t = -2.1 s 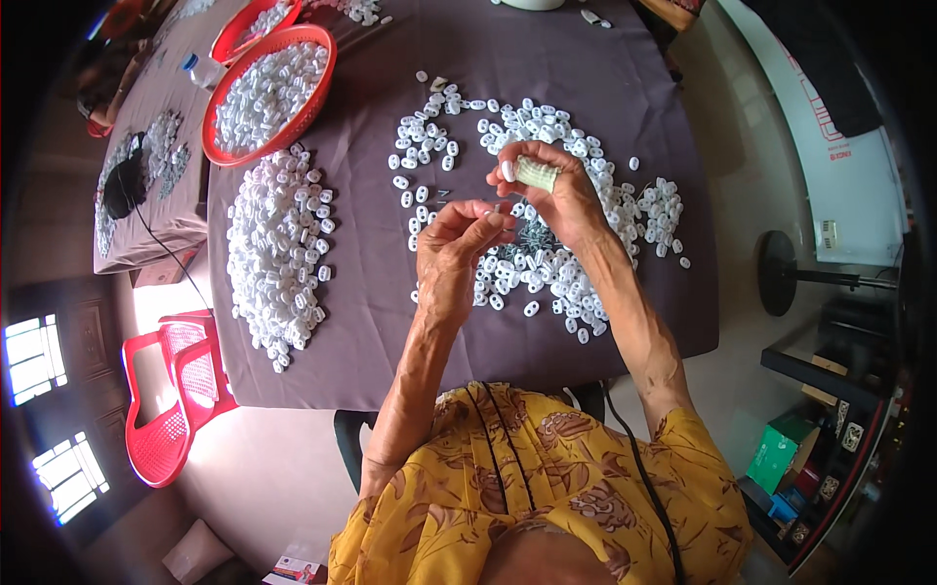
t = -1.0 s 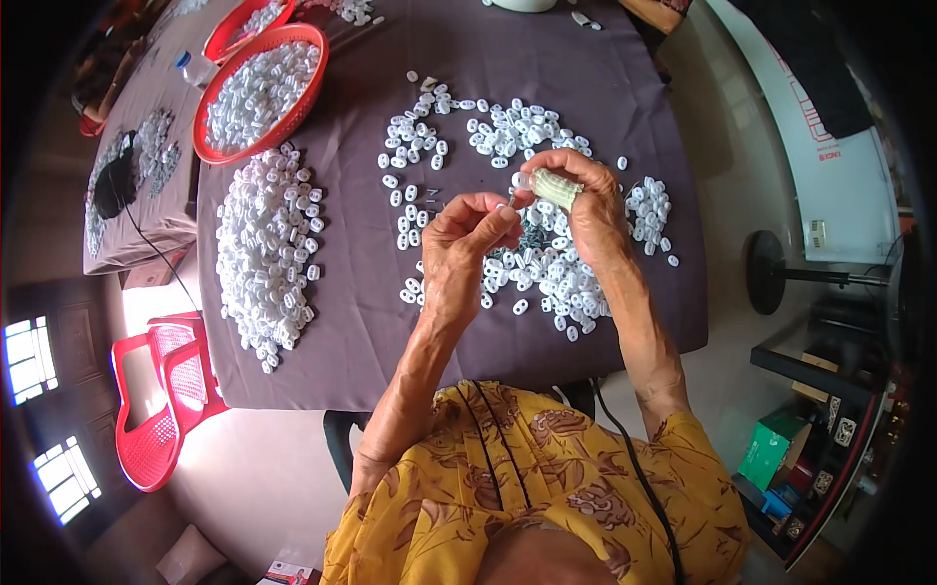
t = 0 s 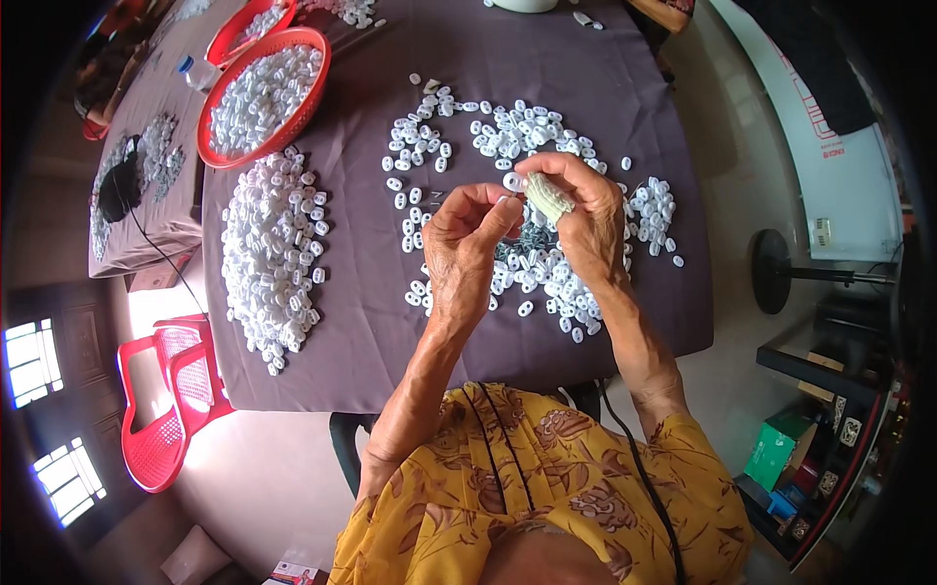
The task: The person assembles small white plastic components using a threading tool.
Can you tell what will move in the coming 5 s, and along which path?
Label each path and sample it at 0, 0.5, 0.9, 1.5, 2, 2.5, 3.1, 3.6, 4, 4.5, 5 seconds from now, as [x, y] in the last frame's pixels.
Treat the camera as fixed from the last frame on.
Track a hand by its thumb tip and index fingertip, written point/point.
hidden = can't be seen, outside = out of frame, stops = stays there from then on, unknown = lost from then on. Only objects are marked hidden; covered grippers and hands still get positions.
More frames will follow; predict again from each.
white oval plastic shell: [512, 181] [513, 184] [516, 188] [512, 192] [510, 199] [506, 207] [504, 198] [482, 183] stops
small roller with metal pin: [511, 196] [507, 200] [509, 201] hidden hidden hidden hidden [460, 191] [448, 191] [457, 195] [459, 193]
left hand: [511, 200]/[511, 200] [510, 203]/[509, 198] [512, 205]/[511, 200] [504, 201]/[506, 199] [478, 191]/[499, 201] [491, 198]/[503, 205] [507, 210]/[509, 205] [457, 196]/[457, 190] [448, 195]/[449, 187] [454, 196]/[455, 193] [457, 195]/[456, 188]
right hand: [538, 183]/[520, 168] [536, 194]/[520, 175] [535, 196]/[522, 183] [525, 203]/[517, 188] [530, 218]/[510, 185] [526, 220]/[515, 191] [527, 201]/[515, 188] [495, 180]/[492, 177] [529, 161]/[519, 159] [515, 168]/[507, 165] [511, 169]/[501, 163]

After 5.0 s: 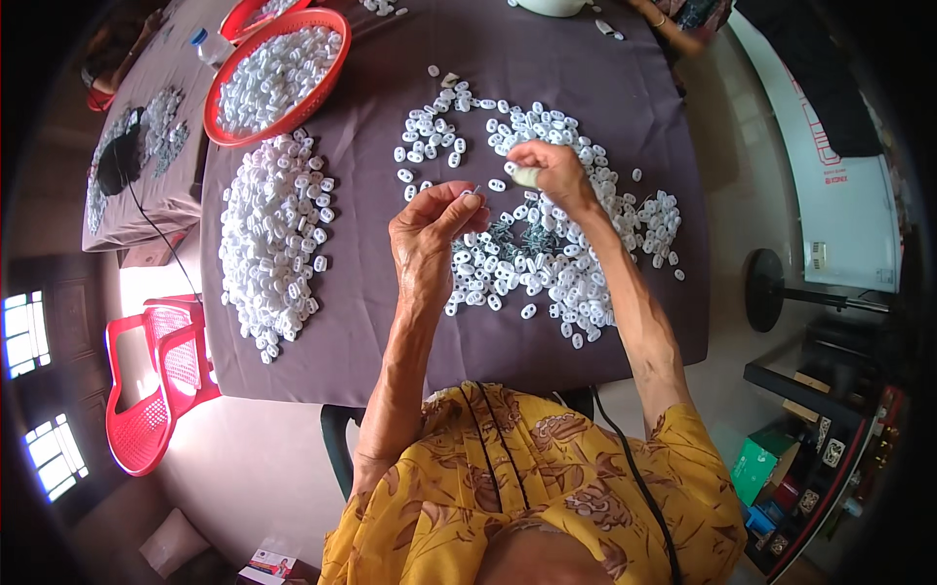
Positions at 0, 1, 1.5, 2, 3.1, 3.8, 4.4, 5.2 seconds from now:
white oval plastic shell: [511, 168] [511, 185] [502, 188] [506, 194] [507, 197] [502, 198] [509, 206] [514, 216]
small roller with metal pin: [473, 192] [493, 201] [488, 203] [494, 207] [497, 208] hidden hidden hidden
left hand: [472, 193]/[470, 186] [498, 204]/[498, 201] [493, 208]/[493, 202] [497, 211]/[497, 206] [503, 212]/[499, 204] [497, 202]/[502, 202] [481, 195]/[501, 204] [495, 201]/[505, 217]
right hand: [522, 171]/[513, 164] [534, 190]/[508, 173] [521, 192]/[501, 177] [522, 198]/[507, 180] [533, 202]/[507, 183] [526, 208]/[504, 189] [527, 220]/[509, 187] [539, 226]/[515, 196]

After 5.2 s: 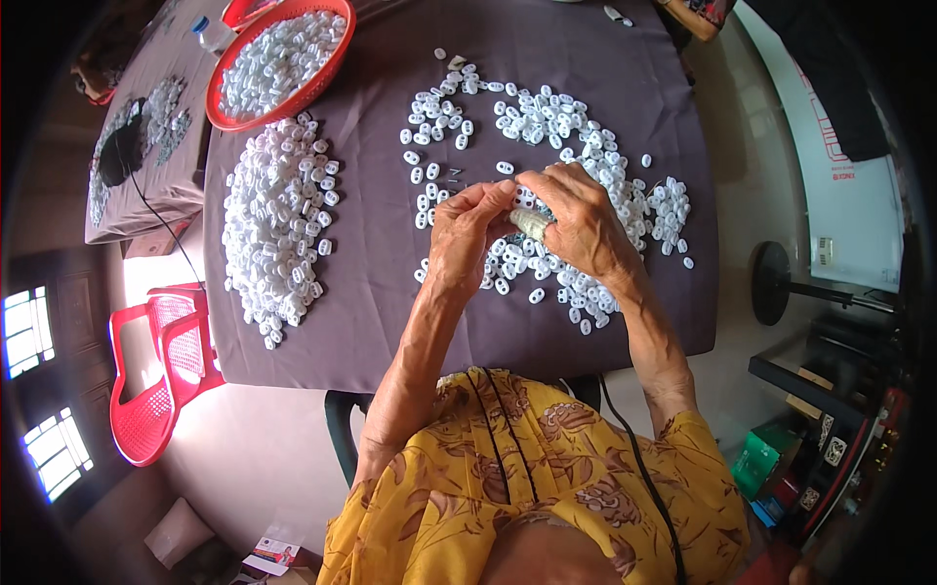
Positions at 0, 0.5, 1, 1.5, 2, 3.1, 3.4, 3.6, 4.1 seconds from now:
white oval plastic shell: [524, 197] [529, 204] [529, 209] hidden hidden [404, 219] [373, 223] [351, 226] [351, 226]
left hand: [504, 182]/[515, 198] [513, 188]/[522, 199] [514, 195]/[524, 205] [517, 209]/[525, 220] [507, 205]/[516, 216] [397, 214]/[401, 213] [351, 226]/[340, 220] [408, 222]/[403, 219] [484, 243]/[491, 255]
right hand: [549, 209]/[524, 178] [548, 210]/[527, 185] [548, 211]/[536, 200] [543, 221]/[540, 218] [531, 218]/[536, 213] [516, 187]/[506, 183] [507, 190]/[500, 193] [511, 199]/[502, 199] [515, 252]/[510, 243]

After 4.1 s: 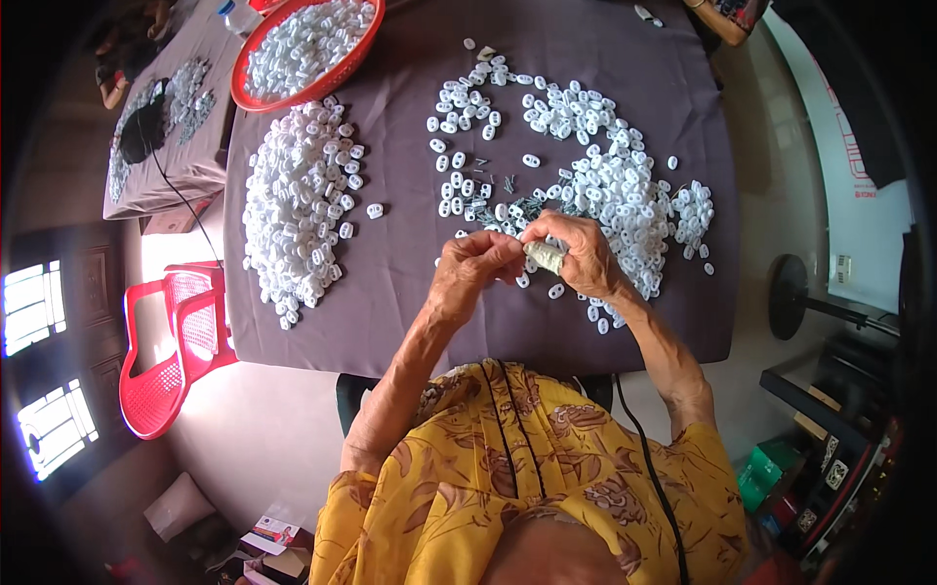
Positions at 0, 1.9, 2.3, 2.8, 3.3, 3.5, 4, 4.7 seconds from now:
small roller with metal pin: hidden [519, 173] [520, 178] [535, 187] [538, 191] [538, 191] [526, 183] [488, 167]
left hand: [507, 235]/[514, 247] [515, 177]/[520, 163] [521, 185]/[523, 171] [525, 189]/[534, 180] [531, 195]/[539, 186] [532, 196]/[540, 185] [522, 188]/[526, 178] [480, 167]/[488, 167]
right hand: [537, 246]/[533, 236] [560, 197]/[546, 185] [569, 197]/[553, 183] [580, 191]/[562, 177] [577, 199]/[562, 182] [570, 198]/[556, 182] [558, 185]/[542, 170] [529, 163]/[528, 155]

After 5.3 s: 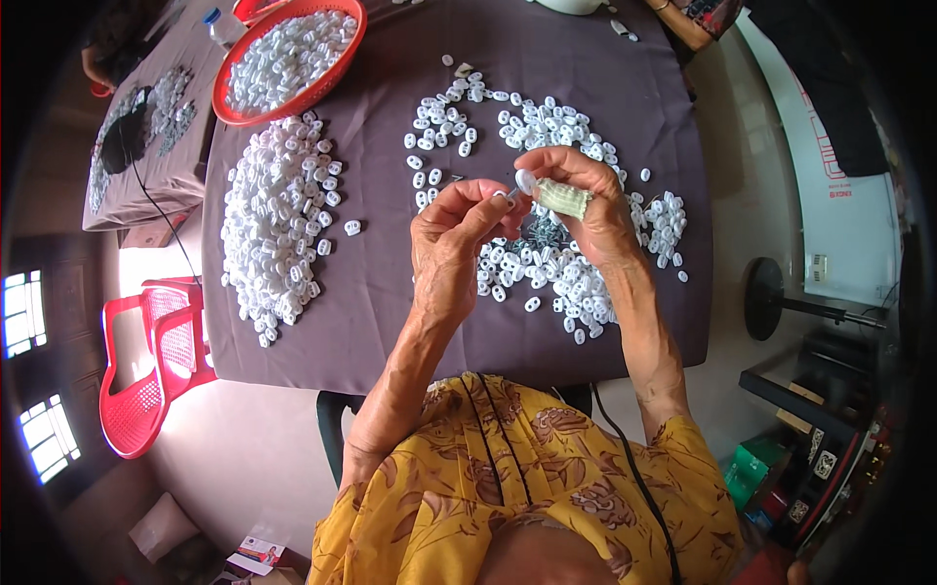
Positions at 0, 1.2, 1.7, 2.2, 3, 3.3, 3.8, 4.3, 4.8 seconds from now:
white oval plastic shell: [524, 181] [518, 182] [515, 187] [514, 186] [514, 197] [521, 202] [522, 202] [525, 207] [532, 215]
left hand: [498, 196]/[505, 195] [498, 196]/[504, 188] [501, 196]/[507, 188] [503, 192]/[507, 188] [487, 182]/[503, 195] [506, 189]/[516, 199] [502, 186]/[516, 198] [510, 191]/[521, 204] [514, 204]/[523, 212]
right hand: [542, 183]/[522, 166] [541, 197]/[515, 165] [536, 198]/[514, 171] [535, 195]/[515, 173] [531, 210]/[517, 179] [523, 213]/[519, 184] [532, 213]/[524, 188] [541, 217]/[530, 196] [539, 217]/[539, 212]

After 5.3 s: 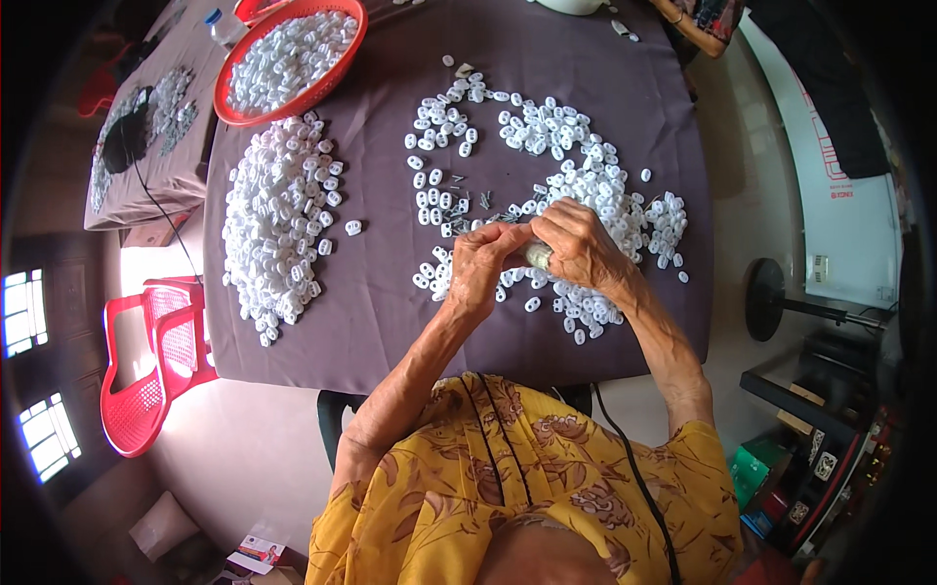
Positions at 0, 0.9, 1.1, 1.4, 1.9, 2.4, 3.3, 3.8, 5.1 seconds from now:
white oval plastic shell: [455, 224] [340, 243] stops
left hand: [519, 228]/[530, 233] [358, 246]/[342, 230] [448, 301]/[443, 268] [456, 269]/[460, 246] [472, 237]/[475, 211] [484, 274]/[482, 239] [486, 305]/[486, 282] [510, 286]/[513, 250] [541, 312]/[555, 294]
right hand: [546, 240]/[543, 235] [508, 226]/[492, 213] [486, 283]/[474, 261] [518, 242]/[501, 224] [537, 260]/[520, 246] [536, 191]/[520, 179] [542, 204]/[512, 184] [539, 197]/[517, 184] [533, 193]/[513, 183]

